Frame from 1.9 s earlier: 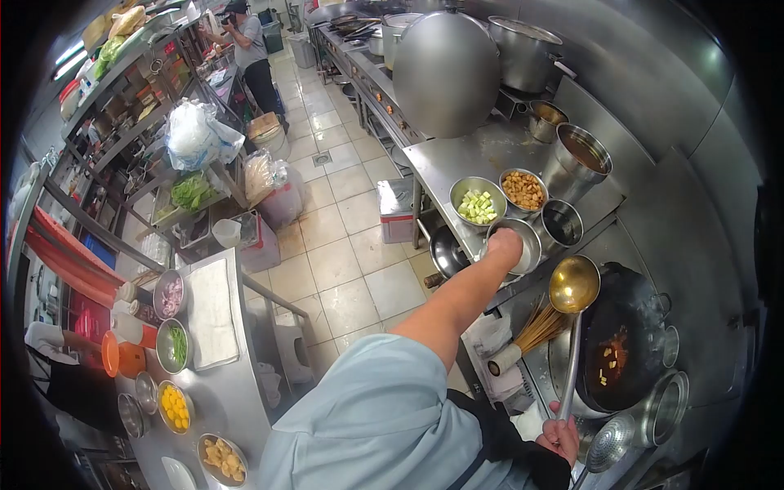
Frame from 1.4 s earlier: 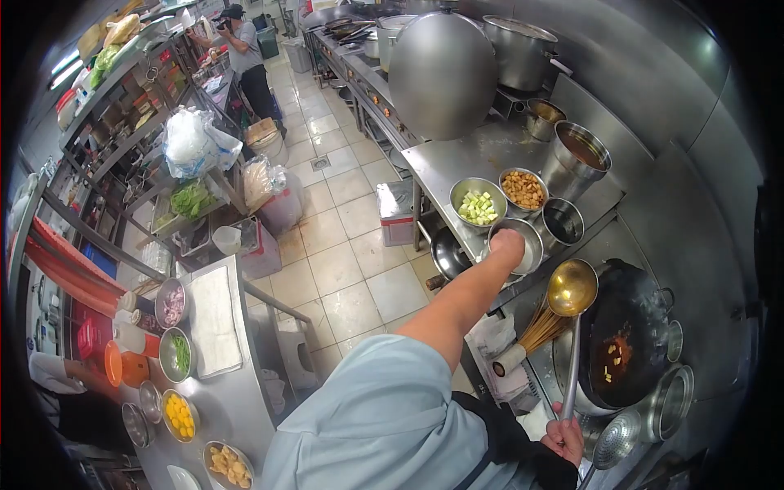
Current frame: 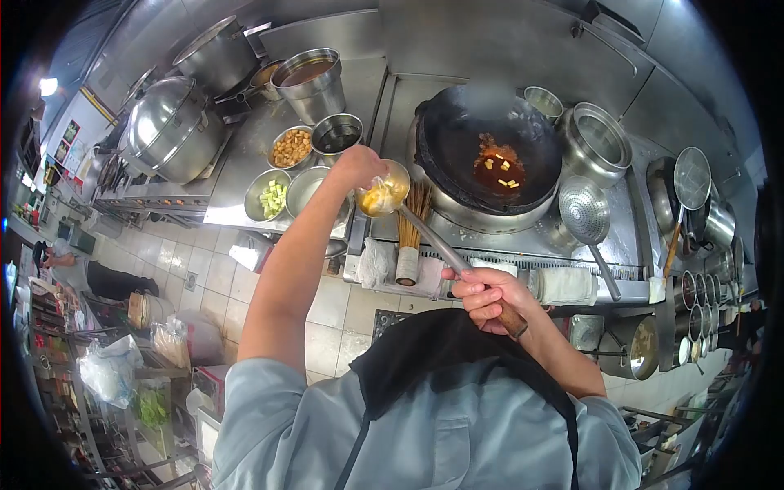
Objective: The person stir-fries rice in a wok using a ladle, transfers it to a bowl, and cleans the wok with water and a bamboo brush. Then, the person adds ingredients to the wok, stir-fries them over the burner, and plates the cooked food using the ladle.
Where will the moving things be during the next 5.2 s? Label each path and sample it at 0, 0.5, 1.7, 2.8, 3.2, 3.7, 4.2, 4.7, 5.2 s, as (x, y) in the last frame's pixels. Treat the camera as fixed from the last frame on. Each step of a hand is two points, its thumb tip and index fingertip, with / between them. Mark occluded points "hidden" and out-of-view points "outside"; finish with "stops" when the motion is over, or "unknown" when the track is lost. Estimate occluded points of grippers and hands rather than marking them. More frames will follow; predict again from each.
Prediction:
long steel ladle with wooden grip: (413, 218) (414, 215) (540, 182) (634, 206) (706, 319) (699, 314) (692, 264) (600, 168) (530, 174)
left hand: (387, 168)/(377, 174) (317, 189)/(318, 188) (352, 241)/(348, 234) (426, 295)/(423, 294) (460, 291)/(458, 289) (455, 303)/(454, 303) (414, 323)/(413, 321) (384, 384)/(382, 381) (402, 407)/(397, 410)
right hand: (468, 272)/(449, 275) (466, 268)/(449, 271) (562, 234)/(558, 233) (625, 285)/(620, 271) (684, 334)/(683, 333) (684, 329)/(682, 329) (683, 316)/(681, 305) (607, 218)/(599, 213) (559, 215)/(551, 214)

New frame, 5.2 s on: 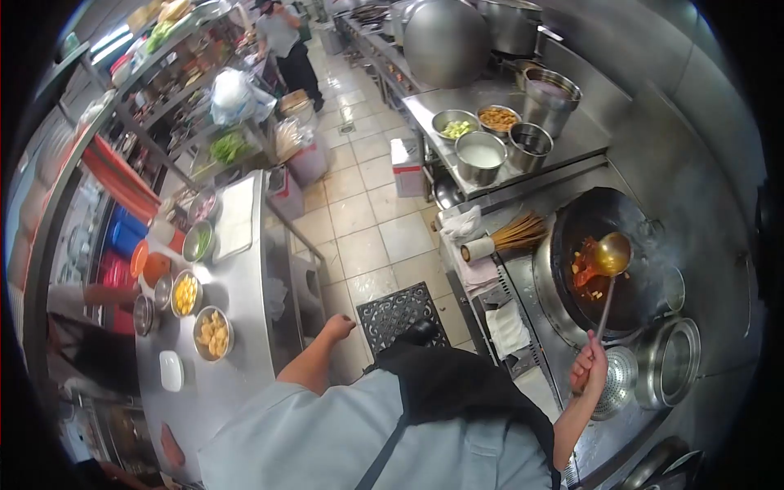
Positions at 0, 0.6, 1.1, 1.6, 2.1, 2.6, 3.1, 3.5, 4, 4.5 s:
long steel ladle with wooden grip: (610, 292) (581, 306) (578, 304) (581, 302) (577, 308) (573, 308) (639, 337) (622, 375) (614, 368) (624, 346)
small steel bowl: (213, 333) (213, 333) (213, 333) (213, 333) (213, 333) (229, 316) (441, 230) (593, 239) (632, 242) (647, 244)
fried meat pieces with pepper strips: (213, 334) (213, 334) (213, 334) (213, 334) (213, 334) (231, 318) (442, 232) (586, 235) (608, 269) (605, 280)
left hand: (355, 324)/(349, 324) (336, 333)/(330, 331) (334, 299)/(330, 298) (308, 331)/(305, 329) (226, 346)/(235, 346) (223, 336)/(226, 337) (409, 238)/(411, 239) (574, 226)/(572, 226) (618, 235)/(614, 228) (630, 241)/(627, 238)
right hand: (595, 342)/(591, 336) (538, 380)/(530, 373) (497, 376)/(490, 371) (498, 377)/(492, 371) (562, 363)/(542, 362) (544, 344)/(535, 346) (569, 398)/(573, 398) (557, 441)/(559, 440) (559, 436)/(563, 440) (578, 409)/(581, 410)

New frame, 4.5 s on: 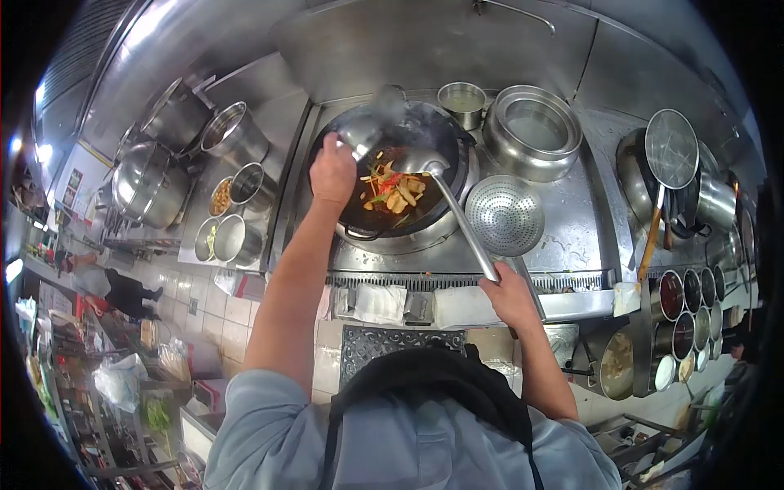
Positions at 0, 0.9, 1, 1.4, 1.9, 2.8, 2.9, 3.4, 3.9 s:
long steel ladle with wooden grip: (451, 202) (429, 168) (433, 165) (402, 203) (389, 195) (400, 202) (388, 193) (371, 230) (366, 245)
black wok: (390, 170) (390, 170) (390, 170) (390, 170) (390, 170) (390, 170) (390, 170) (387, 166) (371, 190)
small steel bowl: (358, 135) outside outside outside outside hidden hidden hidden hidden
crumpled white cloth: (278, 290) (278, 290) (278, 290) (278, 290) (278, 290) (255, 288) (280, 287) (370, 238) (354, 268)
fried meat pieces with pepper strips: (393, 191) (393, 191) (393, 191) (367, 199) (346, 204) (352, 181) (348, 182) (337, 186) (357, 190)
left hand: (346, 153)/(344, 154) outside outside (251, 432)/(255, 430) (270, 288)/(256, 284) (234, 276)/(257, 270) (260, 267)/(280, 269) (364, 221)/(371, 224) (347, 248)/(352, 246)
right hand: (485, 283)/(493, 276) (450, 220)/(452, 217) (453, 216)/(455, 215) (437, 253)/(435, 247) (434, 262)/(436, 251) (409, 263)/(415, 264) (399, 261)/(407, 262) (391, 316)/(404, 303) (400, 316)/(412, 303)

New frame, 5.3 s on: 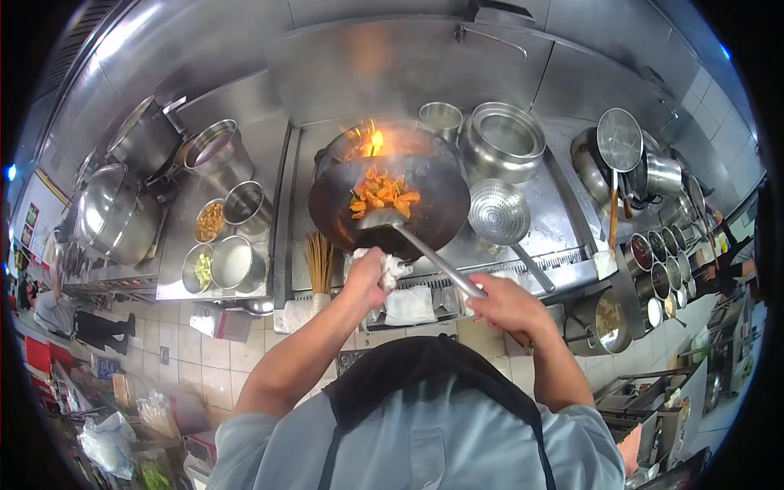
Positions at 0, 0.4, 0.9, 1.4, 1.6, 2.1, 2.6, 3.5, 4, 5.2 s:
long steel ladle with wooden grip: (416, 243) (424, 204) (421, 211) (429, 249) (430, 242) (423, 209) (416, 217) (430, 241) (417, 239) (480, 233)
black wok: (388, 206) (393, 208) (395, 195) (386, 184) (387, 183) (387, 213) (390, 193) (390, 203) (387, 196) (417, 201)
crumpled white cloth: (388, 268) (390, 292) (387, 272) (383, 246) (386, 248) (388, 297) (386, 263) (390, 266) (382, 261) (375, 284)
fried meat pieces with pepper strips: (383, 194) (386, 155) (393, 172) (384, 179) (384, 179) (384, 160) (391, 174) (387, 191) (379, 192) (421, 180)
left hand: (384, 251)/(387, 246) (384, 268)/(391, 264) (384, 265)/(385, 262) (380, 233)/(380, 232) (383, 236)/(384, 236) (381, 274)/(384, 271) (381, 255)/(383, 251) (386, 247)/(386, 246) (379, 248)/(379, 247) (387, 286)/(377, 272)
right hand: (468, 300)/(466, 287) (456, 269)/(461, 258) (453, 266)/(455, 252) (465, 318)/(465, 303) (466, 307)/(464, 286) (454, 271)/(456, 252) (456, 273)/(455, 251) (472, 298)/(470, 277) (464, 299)/(462, 275) (497, 248)/(496, 255)

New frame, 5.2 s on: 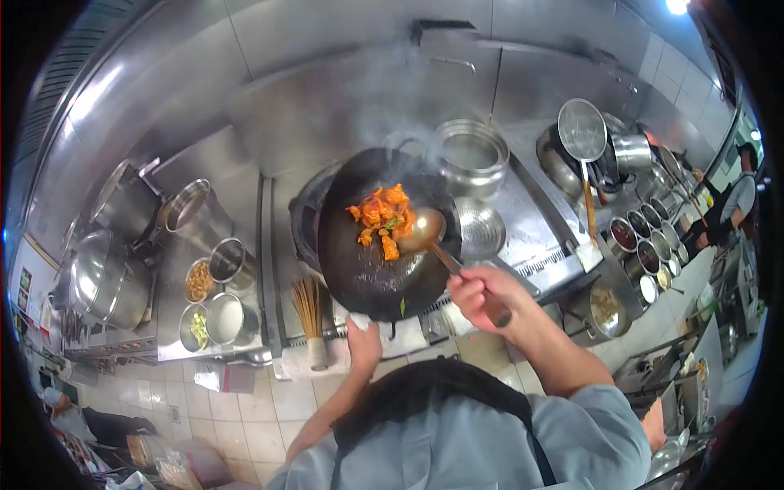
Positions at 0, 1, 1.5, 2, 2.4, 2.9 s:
long steel ladle with wooden grip: (446, 258) (457, 357) (446, 444) outside outside outside
black wok: (388, 235) (403, 274) (502, 327) (511, 409) (503, 421) (476, 473)
crumpled white cloth: (360, 321) (344, 345) (378, 324) (398, 327) (399, 329) (370, 366)
fried meat pieces with pepper strips: (383, 218) (459, 328) (501, 394) hidden hidden outside
left hand: (373, 321)/(361, 309) (344, 339)/(347, 338) (393, 317)/(393, 319) (399, 302)/(394, 303) (426, 334)/(418, 338) (394, 372)/(389, 375)
right hand: (465, 269)/(464, 276) (454, 414)/(445, 401) (364, 483)/(393, 457) (152, 445)/(193, 473) outside outside

